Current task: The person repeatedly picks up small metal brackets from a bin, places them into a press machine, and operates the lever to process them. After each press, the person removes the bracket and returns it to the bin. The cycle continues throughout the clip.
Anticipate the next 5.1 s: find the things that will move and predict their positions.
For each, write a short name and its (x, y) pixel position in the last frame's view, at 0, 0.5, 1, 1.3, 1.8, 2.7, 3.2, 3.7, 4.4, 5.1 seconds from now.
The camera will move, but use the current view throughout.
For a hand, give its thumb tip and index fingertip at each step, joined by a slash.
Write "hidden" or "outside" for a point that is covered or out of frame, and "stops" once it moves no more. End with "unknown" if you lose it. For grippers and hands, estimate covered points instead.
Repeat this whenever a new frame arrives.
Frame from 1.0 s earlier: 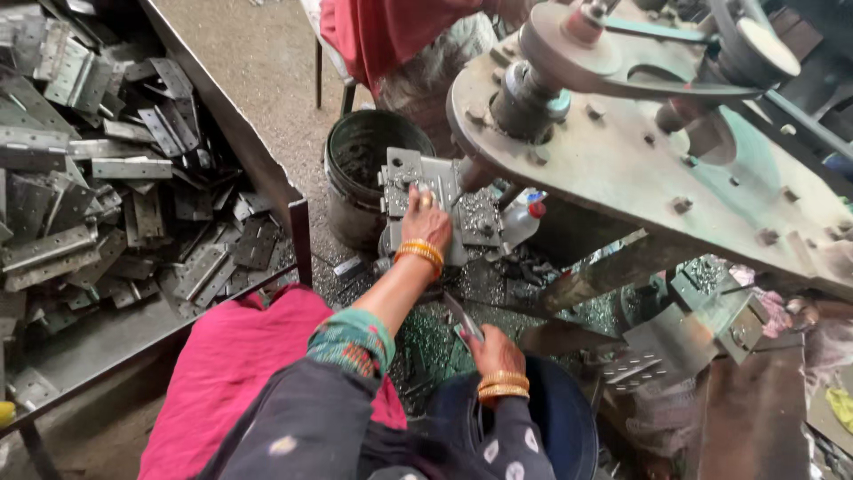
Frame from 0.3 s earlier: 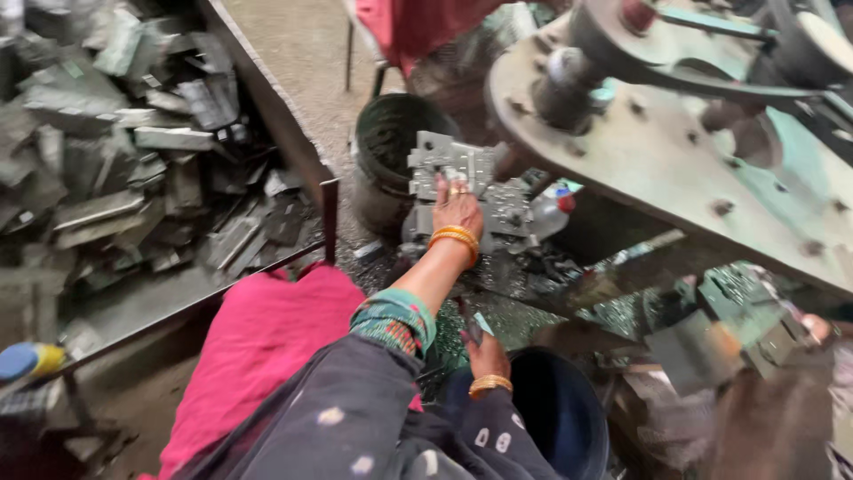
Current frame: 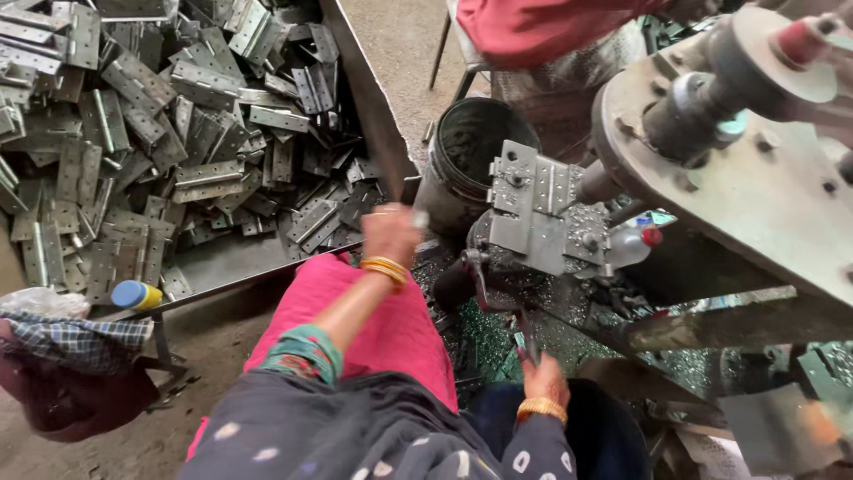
steel hinge bracket: hidden (335, 212) (535, 231) (543, 212) (548, 196) (543, 189) (540, 186) (549, 196) (549, 188) (546, 187)
metal press lever handle: (528, 336) (527, 349) (533, 323) (540, 316) (525, 328) (530, 334) (529, 329) (542, 327) (521, 335) (536, 328)
left hand: (415, 229)/(412, 231) (360, 225)/(345, 212) (536, 248)/(540, 242) (539, 255)/(535, 252) (532, 242)/(528, 238) (536, 227)/(535, 216) (524, 234)/(531, 213) (559, 239)/(552, 235) (542, 237)/(538, 221) (536, 223)/(531, 216)
right hand: (527, 359)/(539, 358) (516, 357)/(528, 357) (527, 339)/(541, 344) (539, 334)/(553, 338) (522, 343)/(535, 353) (523, 347)/(533, 353) (527, 348)/(545, 350) (536, 337)/(544, 338) (514, 342)/(524, 350) (528, 348)/(540, 360)

